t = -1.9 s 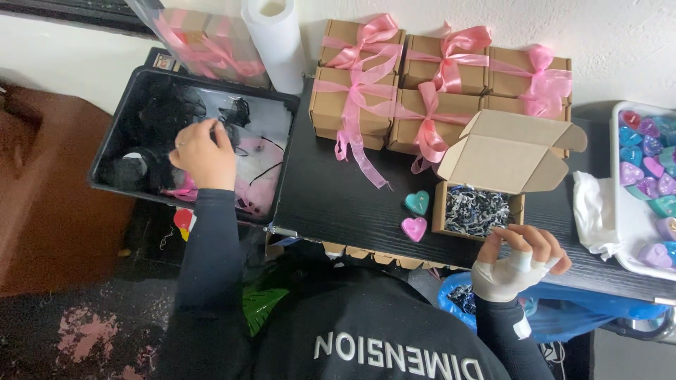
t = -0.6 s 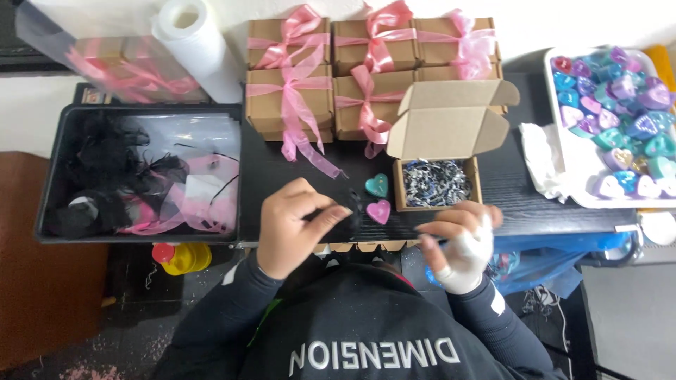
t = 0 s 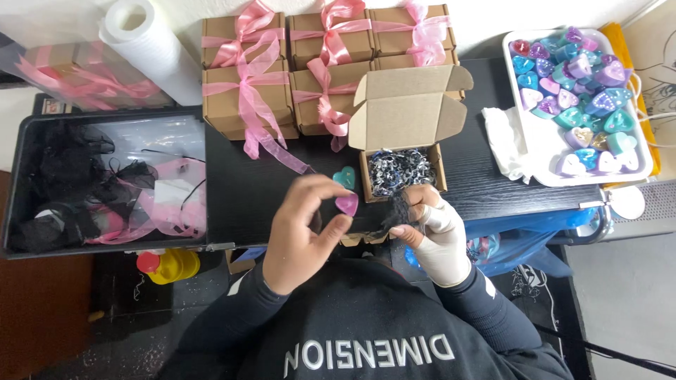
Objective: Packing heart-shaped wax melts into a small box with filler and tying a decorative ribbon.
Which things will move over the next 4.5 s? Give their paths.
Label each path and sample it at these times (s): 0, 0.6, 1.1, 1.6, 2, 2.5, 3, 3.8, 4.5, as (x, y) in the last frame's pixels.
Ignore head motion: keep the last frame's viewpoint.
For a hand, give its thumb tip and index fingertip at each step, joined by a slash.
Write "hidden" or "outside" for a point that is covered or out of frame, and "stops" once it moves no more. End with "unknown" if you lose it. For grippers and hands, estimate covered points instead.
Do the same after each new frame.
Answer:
pink heart wax melt: (346, 204) (346, 204) (346, 204) (346, 204) (346, 204) (374, 215) (408, 228) (396, 220) (386, 216)
black organza pouch: (399, 211) (429, 218) (412, 224) (362, 257) (325, 246) (300, 243) (371, 227) (397, 222) (395, 216)
left hand: (352, 215)/(344, 191) (361, 214)/(374, 215) (327, 214)/(348, 217) (370, 292)/(390, 231) (343, 254)/(341, 227) (310, 245)/(305, 213) (377, 236)/(375, 197) (401, 237)/(398, 178) (402, 229)/(395, 175)
right hand: (388, 235)/(397, 228) (444, 233)/(455, 238) (430, 226)/(429, 221) (395, 263)/(387, 257) (374, 246)/(369, 217) (358, 211)/(329, 201) (399, 253)/(407, 218) (392, 247)/(402, 211) (404, 217)/(411, 212)

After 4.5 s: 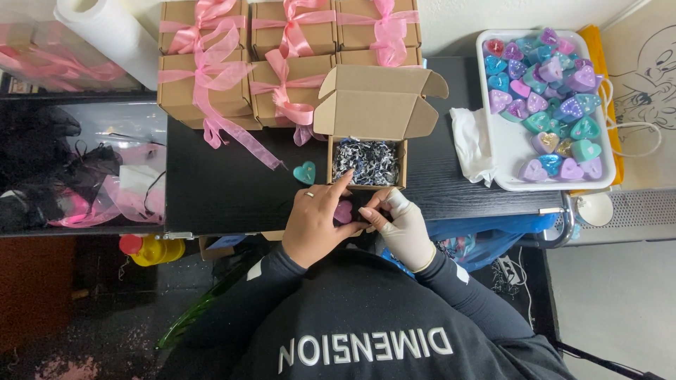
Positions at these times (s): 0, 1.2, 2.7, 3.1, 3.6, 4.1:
pink heart wax melt: (342, 212) (341, 219) (344, 222) (350, 220) (351, 218) (364, 220)
black organza pouch: (353, 212) (359, 213) (365, 219) (370, 213) (372, 213) (361, 206)
left hand: (359, 226)/(349, 171) (358, 232)/(360, 187) (360, 237)/(364, 190) (362, 231)/(365, 187) (358, 237)/(356, 194) (361, 229)/(365, 195)
right hand: (364, 214)/(371, 209) (375, 234)/(377, 222) (391, 242)/(388, 220) (393, 218)/(391, 200) (403, 220)/(402, 197) (374, 237)/(379, 188)

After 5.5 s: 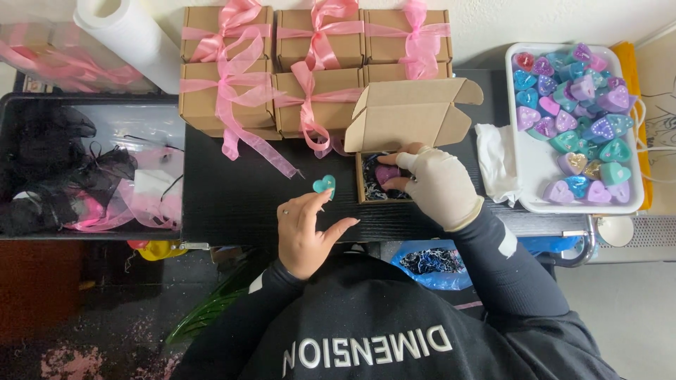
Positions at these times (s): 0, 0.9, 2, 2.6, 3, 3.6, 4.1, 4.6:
teal heart wax melt: (324, 186) (324, 189) (391, 253) (390, 272) (390, 271) (427, 260) (420, 265) (415, 262)
black organza pouch: hidden hidden (355, 229) (351, 231) (342, 231) (367, 237) (374, 237) (376, 238)
left hand: (354, 220)/(328, 192) (345, 202)/(324, 175) (291, 219)/(324, 195) (280, 223)/(311, 202) (287, 229)/(310, 206) (325, 211)/(321, 183) (362, 243)/(357, 193) (372, 255)/(388, 210)
right hand: (385, 188)/(382, 163) (390, 192)/(382, 163) (389, 279)/(377, 240) (396, 295)/(374, 261) (398, 290)/(377, 255) (437, 282)/(410, 244) (425, 287)/(403, 249) (412, 292)/(397, 251)

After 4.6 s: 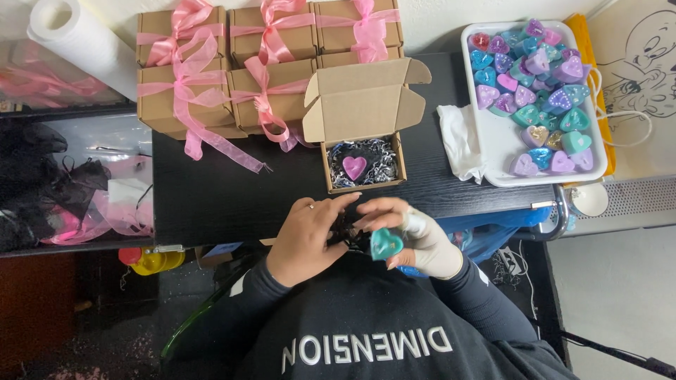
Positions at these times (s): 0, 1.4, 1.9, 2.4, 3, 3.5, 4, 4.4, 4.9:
teal heart wax melt: (386, 244) hidden (341, 213) (340, 218) hidden hidden hidden hidden (341, 219)
black organza pouch: (346, 225) (346, 222) (343, 213) (348, 216) (356, 215) (364, 213) (358, 217) stops
left hand: (347, 242)/(356, 196) (344, 230)/(347, 174) (349, 222)/(341, 171) (352, 227)/(348, 175) (349, 227)/(357, 185) stops
right hand: (384, 273)/(366, 234) (336, 241)/(352, 214) (350, 222)/(360, 220) (360, 218)/(362, 204) (368, 227)/(369, 207) (391, 223)/(386, 204) (377, 221)/(376, 210) (413, 213)/(410, 220) (402, 210)/(403, 217)

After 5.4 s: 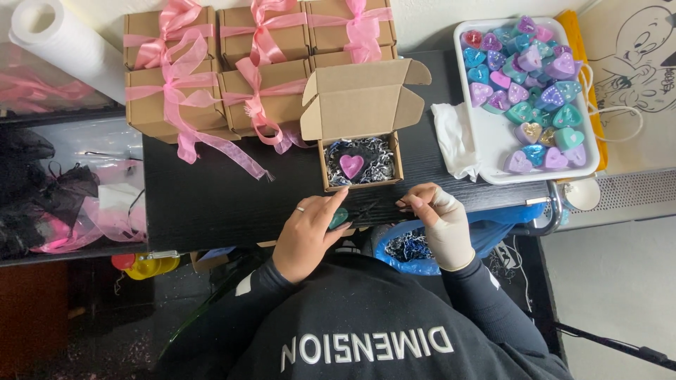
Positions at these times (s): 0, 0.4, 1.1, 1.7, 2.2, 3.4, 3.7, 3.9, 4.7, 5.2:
teal heart wax melt: (338, 218) (340, 217) (359, 215) (382, 159) (376, 162) (376, 165) (372, 168) (372, 167) (373, 174) (374, 174)
black organza pouch: (357, 213) (360, 214) (359, 214) (382, 158) (377, 160) (375, 164) (371, 167) (371, 166) (373, 171) (374, 171)
left hand: (346, 227)/(343, 186) (345, 225)/(343, 183) (364, 226)/(356, 194) (371, 178)/(379, 137) (371, 179)/(371, 149) (351, 176)/(346, 163) (350, 184)/(343, 167) (348, 184)/(340, 164) (352, 189)/(342, 170) (354, 189)/(348, 154)
right hand: (413, 201)/(413, 209) (392, 216)/(402, 202) (360, 221)/(354, 193) (382, 168)/(392, 144) (382, 173)/(390, 141) (380, 176)/(375, 146) (379, 178)/(369, 150) (377, 178)/(371, 149) (379, 185)/(373, 158) (380, 190)/(372, 155)

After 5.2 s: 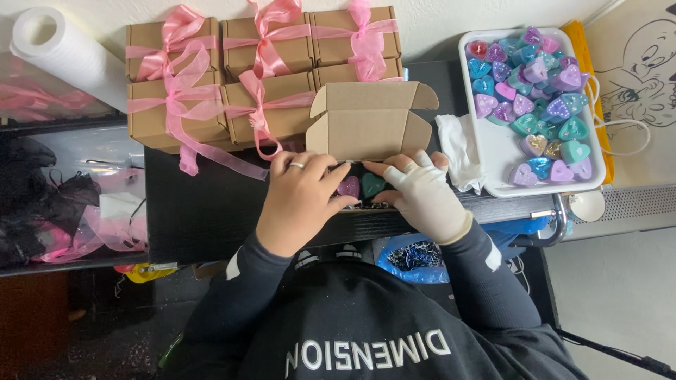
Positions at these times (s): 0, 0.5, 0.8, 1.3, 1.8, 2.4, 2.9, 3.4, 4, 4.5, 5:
small cardboard box with filler: (367, 163) (366, 167) (371, 175) (372, 193) (369, 196) (372, 205) (373, 204) (370, 207) (372, 214) (382, 215) (397, 207)
black organza pouch: (372, 183) (376, 182) (383, 188) (382, 193) (382, 193) hidden hidden hidden hidden hidden hidden
left hand: (352, 201)/(346, 167) (356, 223)/(306, 145) (357, 228)/(332, 152) (349, 226)/(334, 162) (347, 221)/(335, 160) (359, 233)/(343, 178) (355, 226)/(327, 164) (355, 229)/(322, 164) (358, 237)/(342, 216) (363, 244)/(360, 174) (372, 237)/(379, 184)
right hand: (378, 202)/(369, 167) (396, 208)/(436, 123) (384, 232)/(414, 146) (375, 238)/(409, 162) (381, 216)/(412, 177) (384, 234)/(405, 187) (388, 223)/(424, 170) (390, 231)/(420, 170) (394, 235)/(415, 213) (407, 238)/(420, 230) (434, 232)/(438, 228)

